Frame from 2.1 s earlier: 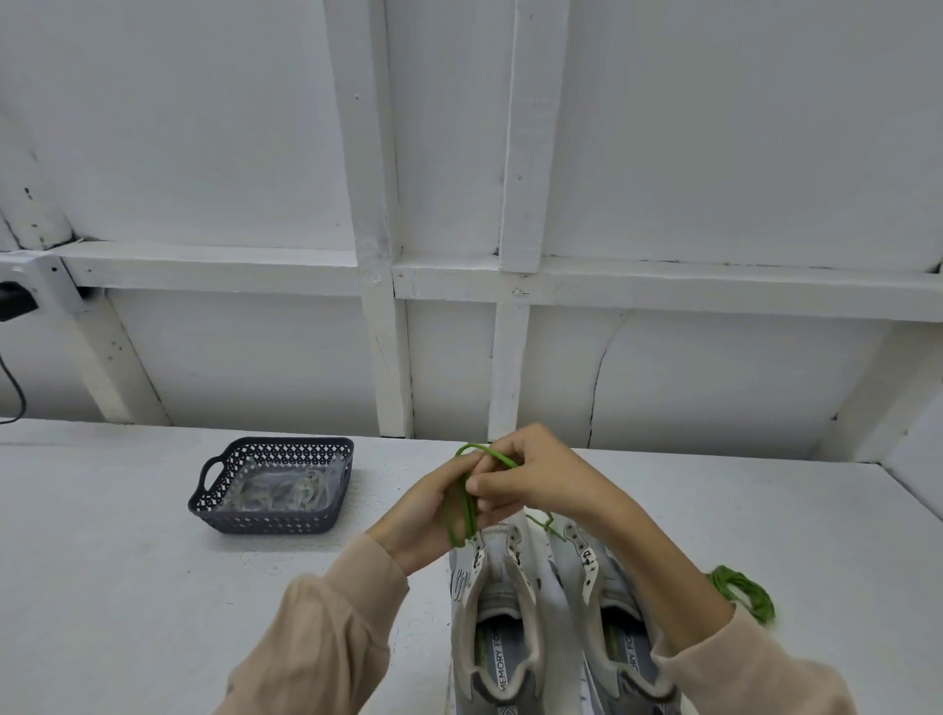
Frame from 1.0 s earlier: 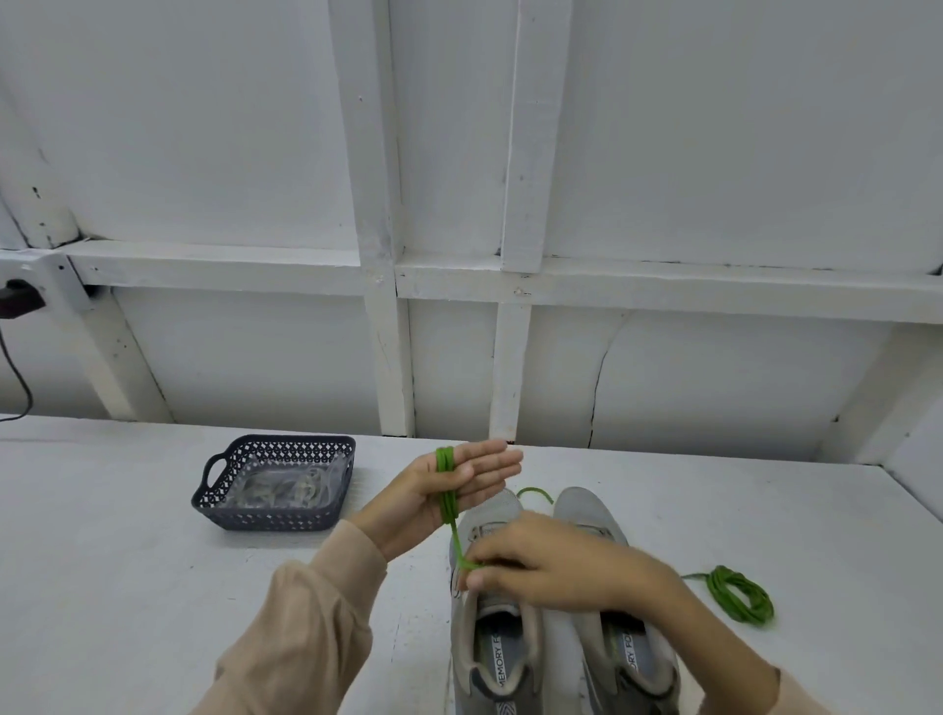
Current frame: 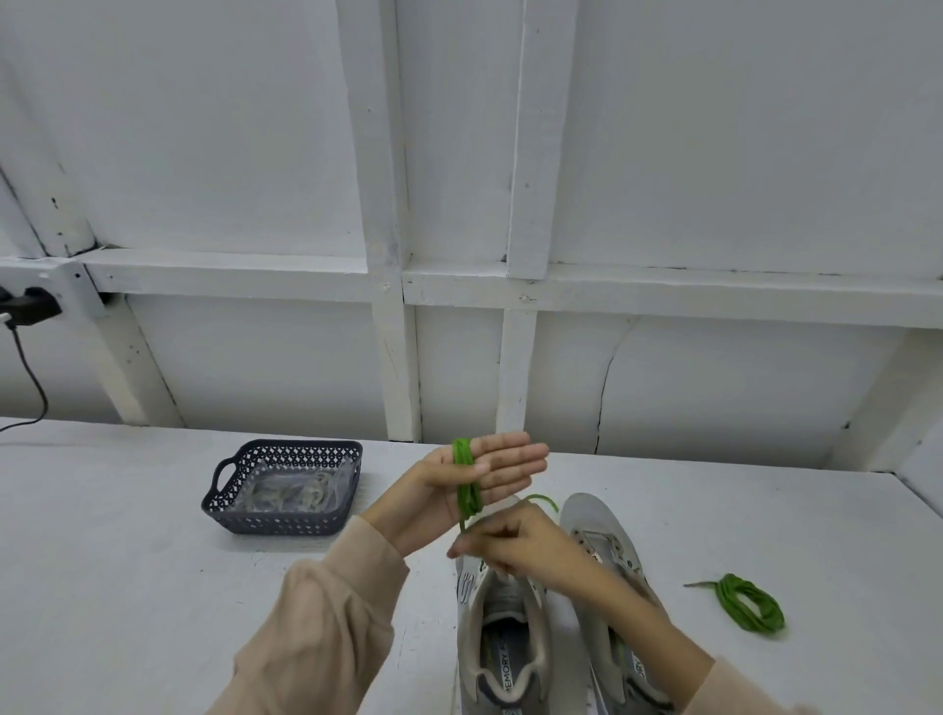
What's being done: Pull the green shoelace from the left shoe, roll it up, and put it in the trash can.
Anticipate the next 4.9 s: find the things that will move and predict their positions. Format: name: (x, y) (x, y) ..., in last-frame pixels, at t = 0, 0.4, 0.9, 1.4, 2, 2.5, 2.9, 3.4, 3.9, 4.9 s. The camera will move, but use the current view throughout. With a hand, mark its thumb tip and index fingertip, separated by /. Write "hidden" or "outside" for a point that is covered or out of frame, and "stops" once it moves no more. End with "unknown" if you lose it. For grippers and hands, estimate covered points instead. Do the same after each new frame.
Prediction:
green shoelace: (467, 482) (487, 515) (451, 465) (477, 506) (474, 510) (453, 469) (488, 501) (505, 516) (530, 523) (557, 541)
left hand: (501, 468)/(535, 442) (477, 434)/(558, 500) (421, 394)/(516, 430) (466, 422)/(555, 496) (465, 428)/(546, 500) (438, 405)/(507, 439) (496, 429)/(547, 494) (527, 461)/(539, 492) (564, 482)/(571, 514) (590, 504)/(591, 560)
right hand: (456, 543)/(461, 559) (486, 471)/(501, 477) (469, 558)/(470, 565) (483, 437)/(485, 447) (472, 443)/(483, 451) (466, 513)/(476, 552) (494, 447)/(495, 450) (515, 529)/(500, 508) (553, 527)/(547, 513) (574, 549)/(584, 524)

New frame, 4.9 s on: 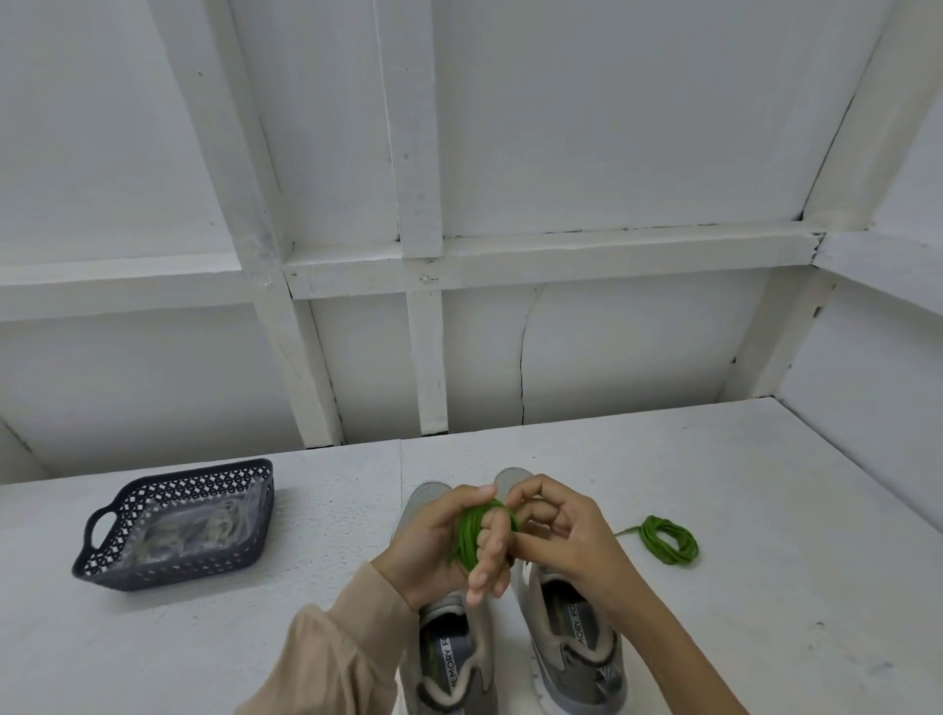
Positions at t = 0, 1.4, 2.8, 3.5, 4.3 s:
green shoelace: (479, 532) (519, 510) (678, 534) (690, 556) (673, 529)
left hand: (507, 489)/(512, 548) (536, 466)/(505, 548) (688, 496)/(684, 554) (711, 524)/(726, 560) (683, 513)/(694, 535)
right hand: (498, 536)/(505, 508) (527, 515)/(517, 518) (673, 549)/(664, 550) (690, 571)/(681, 544) (682, 531)/(677, 529)

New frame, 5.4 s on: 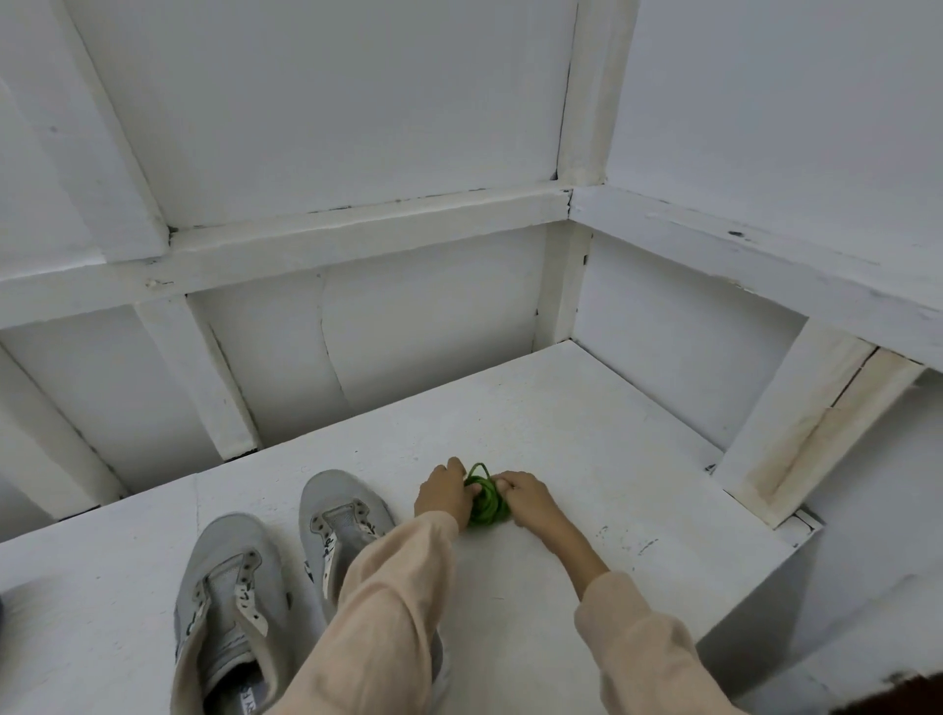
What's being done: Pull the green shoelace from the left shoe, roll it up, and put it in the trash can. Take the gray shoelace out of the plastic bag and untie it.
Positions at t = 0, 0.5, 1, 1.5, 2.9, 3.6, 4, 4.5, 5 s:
green shoelace: (483, 491) (496, 497) (594, 527) (788, 666) hidden hidden hidden hidden hidden
green shoelace: (491, 515) (495, 527) (593, 561) (790, 707) hidden hidden hidden hidden hidden
left hand: (473, 480)/(459, 474) (486, 499)/(480, 502) (589, 538)/(588, 541) (790, 665)/(770, 669) outside (662, 708)/(674, 695) (225, 636)/(251, 609) outside outside
right hand: (502, 484)/(494, 491) (498, 512)/(502, 513) (598, 546)/(603, 524) (785, 678)/(780, 644) outside (686, 639)/(664, 637) (304, 550)/(285, 554) outside outside

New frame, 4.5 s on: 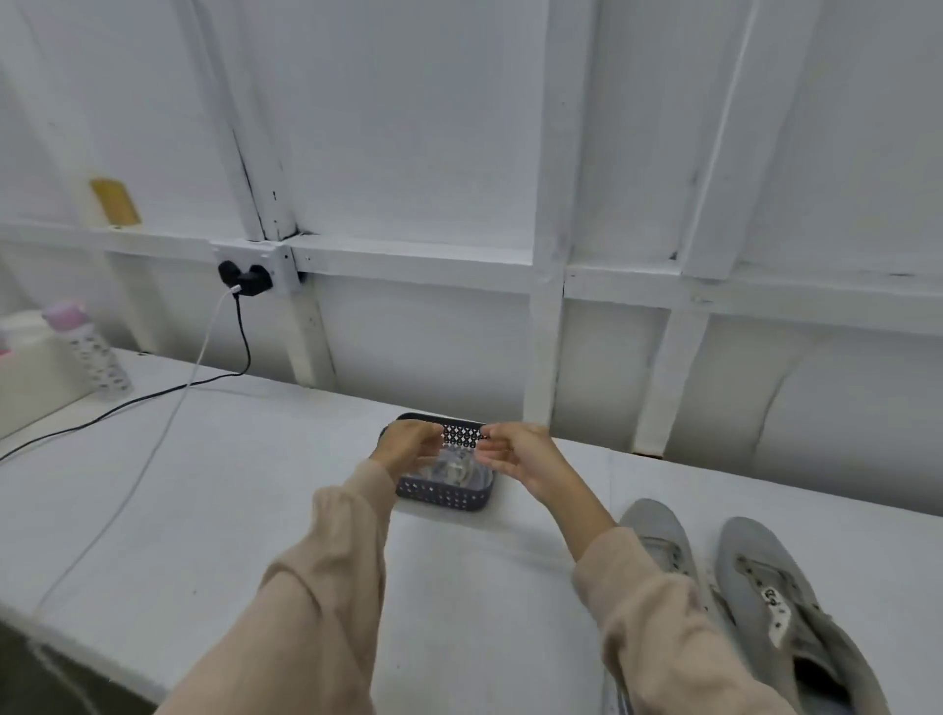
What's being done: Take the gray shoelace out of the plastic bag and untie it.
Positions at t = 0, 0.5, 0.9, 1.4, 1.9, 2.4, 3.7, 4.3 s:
clear plastic bag: (451, 469) (443, 467) (439, 468) (472, 483) (492, 583) (484, 586) (455, 576) (452, 578)
gray shoelace: hidden hidden hidden hidden hidden (489, 573) (591, 499) (535, 557)
left hand: (439, 433)/(445, 436) (413, 453)/(412, 447) (412, 453)/(411, 448) (429, 461)/(426, 456) (452, 571)/(456, 537) (441, 560)/(446, 548) (406, 561)/(412, 526) (403, 566)/(411, 524)
right hand: (489, 438)/(482, 438) (479, 447)/(475, 442) (465, 459)/(462, 452) (524, 482)/(511, 463) (550, 578)/(542, 552) (525, 593)/(507, 581) (590, 507)/(590, 499) (545, 559)/(548, 552)

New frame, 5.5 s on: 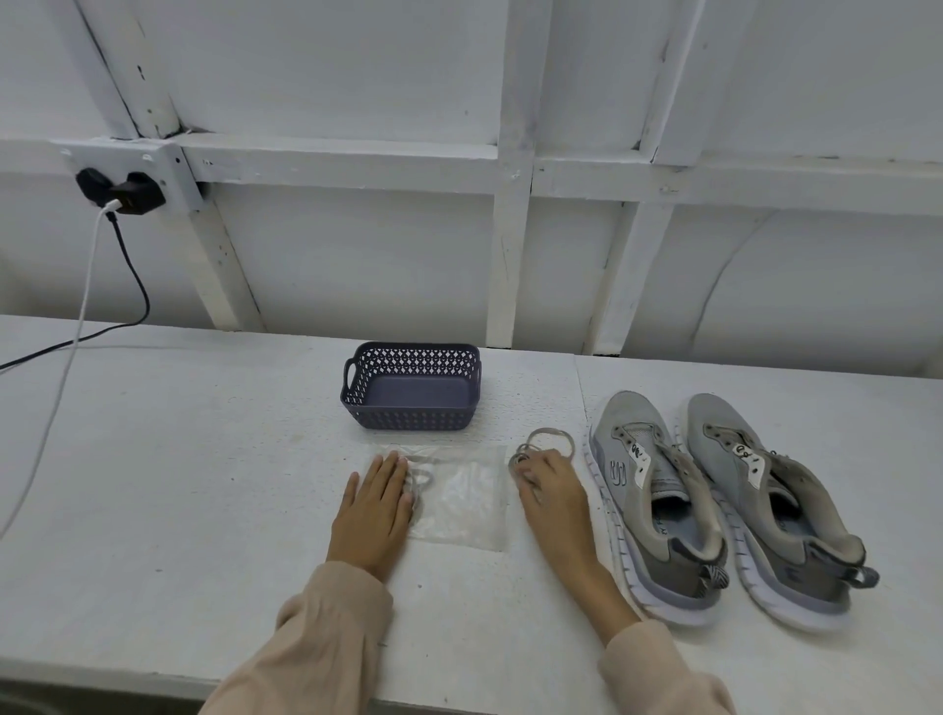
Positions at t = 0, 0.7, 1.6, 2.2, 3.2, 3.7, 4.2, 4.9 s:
clear plastic bag: (454, 497) (432, 500) (422, 508) (435, 509) (420, 510) (410, 508) (410, 506) (406, 441)
gray shoelace: (417, 486) (417, 486) (404, 511) (442, 510) (632, 507) (525, 555) stops
left hand: (406, 492)/(398, 455) (357, 495)/(369, 456) (376, 485)/(387, 469) (355, 489)/(377, 477) (338, 490)/(359, 469) (328, 490)/(349, 469) (328, 493)/(348, 469) (326, 415)/(329, 397)
right hand: (522, 479)/(515, 467) (433, 495)/(433, 471) (421, 489)/(427, 502) (464, 515)/(465, 515) (656, 511)/(651, 492) (549, 549)/(542, 547) (537, 552)/(518, 545) (467, 436)/(470, 395)

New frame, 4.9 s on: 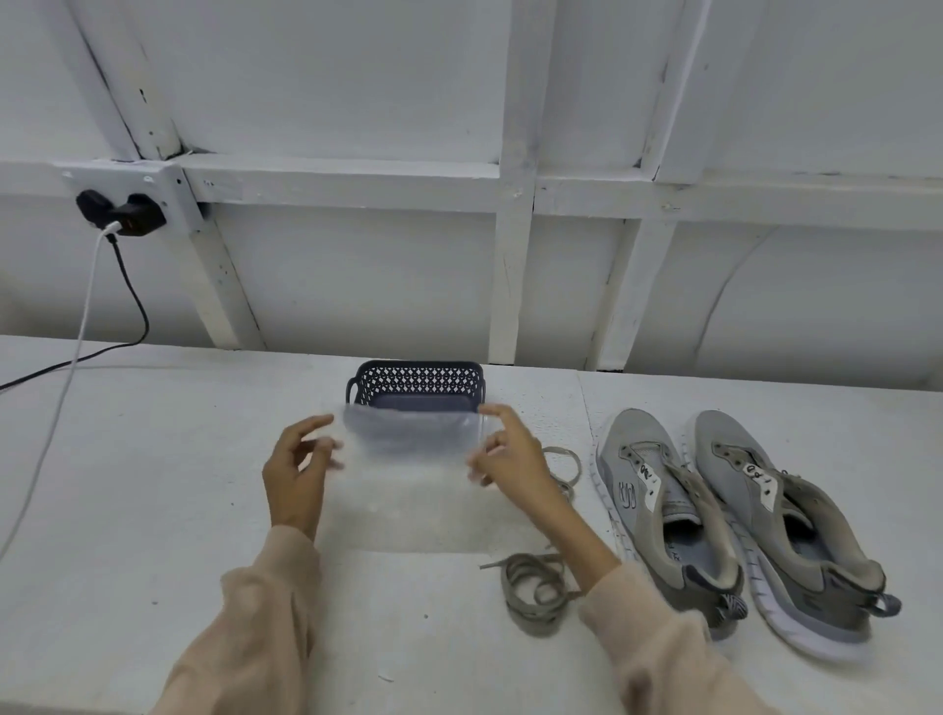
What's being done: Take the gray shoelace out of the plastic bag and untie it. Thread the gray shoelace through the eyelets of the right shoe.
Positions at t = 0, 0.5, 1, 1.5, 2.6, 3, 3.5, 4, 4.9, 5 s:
clear plastic bag: (411, 464) (419, 393) (416, 413) (425, 411) stops
gray shoelace: (533, 590) (533, 590) (533, 590) (533, 590) (554, 553) (695, 439) (733, 415) (702, 411) (765, 423) (761, 410)
left hand: (328, 439)/(331, 420) (377, 396)/(366, 360) (385, 410)/(397, 397) (413, 398)/(425, 396) (550, 524)/(552, 518) (681, 422)/(692, 433) (711, 405)/(717, 410) (670, 389)/(682, 396) (718, 389)/(722, 403) (720, 402)/(720, 404)
right hand: (473, 459)/(475, 417) (473, 374)/(472, 369) (449, 411)/(441, 404) (442, 393)/(435, 381) (551, 559)/(560, 561) (706, 407)/(704, 427) outside/(925, 375) outside (778, 410)/(775, 414) (791, 387)/(786, 392)

